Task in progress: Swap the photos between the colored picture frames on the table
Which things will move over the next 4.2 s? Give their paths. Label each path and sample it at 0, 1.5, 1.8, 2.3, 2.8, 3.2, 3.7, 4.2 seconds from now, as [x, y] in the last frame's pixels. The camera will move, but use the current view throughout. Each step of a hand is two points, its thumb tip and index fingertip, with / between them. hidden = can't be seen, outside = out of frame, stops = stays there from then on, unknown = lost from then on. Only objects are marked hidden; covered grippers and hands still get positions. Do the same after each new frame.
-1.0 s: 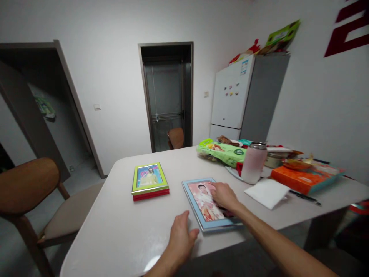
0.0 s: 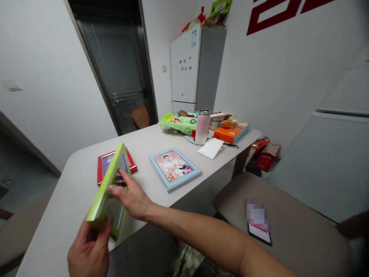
lime green picture frame: [112, 190] [116, 224] [118, 222] [121, 218] [118, 217] [118, 217] [125, 213] [130, 210]
brown backing board with stand: hidden [121, 221] [123, 219] [126, 215] [124, 212] [121, 211] [72, 244] [80, 249]
right hand: [112, 189]/[114, 175] [102, 228]/[107, 230] [108, 214]/[110, 212] [115, 195]/[114, 197] [131, 217]/[129, 204] [127, 209]/[126, 204] [136, 197]/[137, 188] [145, 190]/[143, 177]

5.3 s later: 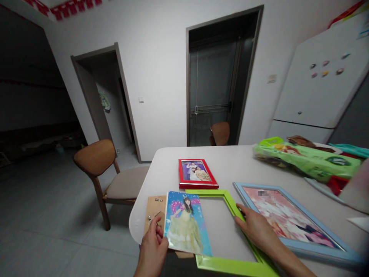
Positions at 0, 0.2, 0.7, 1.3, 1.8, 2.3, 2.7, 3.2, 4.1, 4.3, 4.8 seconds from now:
lime green picture frame: [222, 229] [223, 230] [222, 231] [222, 231] [222, 231] [222, 231] [222, 231] [222, 231] [218, 228] [214, 225] [214, 223]
brown backing board with stand: [160, 225] [160, 225] [160, 225] [160, 225] [160, 225] [160, 225] [160, 225] [162, 224] [216, 225] [212, 223] [212, 221]
photo of woman in yellow dress with cream backing sheet: [186, 223] [189, 224] [188, 220] [223, 220] [221, 223] [221, 222] [220, 226] [221, 227] hidden hidden hidden
left hand: [165, 236]/[163, 218] [166, 239]/[167, 221] [189, 251]/[191, 220] [196, 222]/[190, 207] [217, 273]/[209, 235] outside/[209, 232] outside/[215, 240] [160, 259]/[162, 228] [218, 259]/[216, 242] [215, 264]/[209, 239] [216, 272]/[208, 239]
right hand: [238, 215]/[236, 204] [237, 217]/[234, 206] [195, 209]/[189, 203] [232, 207]/[223, 198] [228, 209]/[218, 200] [230, 211]/[219, 199] [228, 212]/[228, 209] [192, 226]/[189, 212] [237, 242]/[223, 227] [228, 242]/[217, 225] [225, 217]/[221, 218]

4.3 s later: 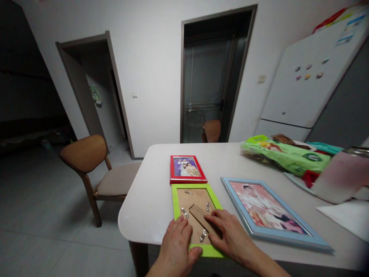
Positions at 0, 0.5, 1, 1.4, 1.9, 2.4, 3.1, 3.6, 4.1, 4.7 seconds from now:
lime green picture frame: [199, 218] [200, 217] [197, 216] [195, 216] [193, 218] [195, 219] [198, 219] [216, 199] [269, 202] [266, 206]
photo of woman in yellow dress with cream backing sheet: hidden hidden hidden hidden hidden hidden hidden [220, 194] [269, 200] [265, 203]
left hand: [200, 254]/[196, 231] [200, 261]/[195, 231] [194, 259]/[190, 230] [191, 260]/[188, 229] [191, 261]/[187, 231] [189, 265]/[187, 232] [200, 265]/[201, 233] [226, 212]/[215, 200] [259, 227]/[250, 207] [224, 214]/[210, 194]
right hand: [213, 232]/[203, 218] [211, 209]/[208, 211] [203, 245]/[193, 235] [193, 228]/[184, 221] [182, 218]/[176, 216] [183, 201]/[181, 201] [195, 185]/[194, 189] [227, 207]/[220, 197] [291, 196]/[281, 187] [214, 182]/[210, 174]

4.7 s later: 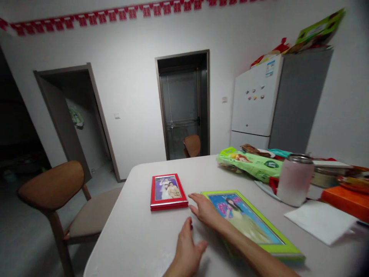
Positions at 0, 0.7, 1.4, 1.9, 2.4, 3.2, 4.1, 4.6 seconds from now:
red picture frame: [168, 190] [165, 220] [174, 259] [175, 258] [172, 257] [173, 255] [171, 255] [171, 263]
brown backing board with stand: hidden hidden [172, 255] [173, 254] [170, 255] [172, 252] [171, 251] [150, 247]
purple couple photo with cream backing sheet: [167, 189] [168, 215] hidden hidden hidden hidden hidden hidden
left hand: [204, 243]/[191, 219] [154, 224]/[154, 216] outside [153, 263]/[151, 236] [150, 262]/[150, 237] [150, 259]/[150, 235] [151, 257]/[149, 234] [134, 241]/[138, 240]
right hand: [193, 205]/[189, 195] [167, 222]/[167, 208] [192, 244]/[187, 224] [189, 241]/[183, 236] [158, 245]/[156, 244] [165, 223]/[163, 218] [176, 257]/[172, 241] [164, 244]/[163, 230]

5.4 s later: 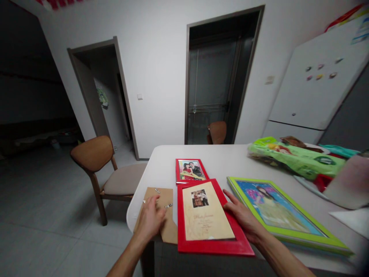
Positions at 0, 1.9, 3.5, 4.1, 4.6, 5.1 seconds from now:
brown backing board with stand: [157, 213] [156, 209] [156, 209] [156, 209] [153, 213] [205, 215]
purple couple photo with cream backing sheet: [205, 211] [185, 205] [208, 213] [207, 215] [208, 215] hidden
left hand: [164, 210]/[161, 197] [178, 232]/[176, 216] unknown
right hand: [222, 204]/[222, 190] [196, 210]/[195, 199] [215, 199]/[209, 194] [212, 201]/[212, 193] [160, 229]/[159, 209] [224, 230]/[213, 216]

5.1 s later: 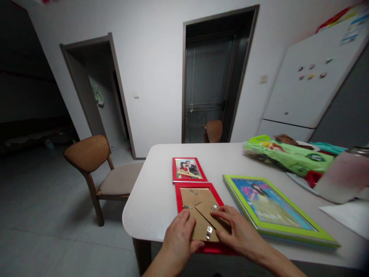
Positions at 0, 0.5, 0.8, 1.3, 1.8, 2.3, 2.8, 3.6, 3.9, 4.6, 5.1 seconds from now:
red picture frame: [204, 216] [202, 213] [203, 212] [203, 216] [205, 217] [204, 216] [203, 216] [205, 216] [202, 215] [204, 217] [226, 202]
left hand: [201, 246]/[197, 221] [207, 254]/[197, 218] [206, 256]/[200, 225] [204, 260]/[198, 235] [201, 257]/[195, 237] [205, 257]/[197, 234] [205, 257]/[197, 231] [205, 257]/[197, 226] [204, 257]/[197, 232] [217, 262]/[213, 233] [234, 210]/[219, 194]
right hand: [219, 228]/[208, 215] [216, 216]/[210, 208] [215, 205]/[211, 202] [213, 208]/[209, 203] [200, 211]/[196, 205] [189, 206]/[187, 207] [186, 207]/[187, 214] [194, 190]/[195, 192] [209, 235]/[201, 237] [227, 216]/[222, 205] [240, 204]/[234, 192]

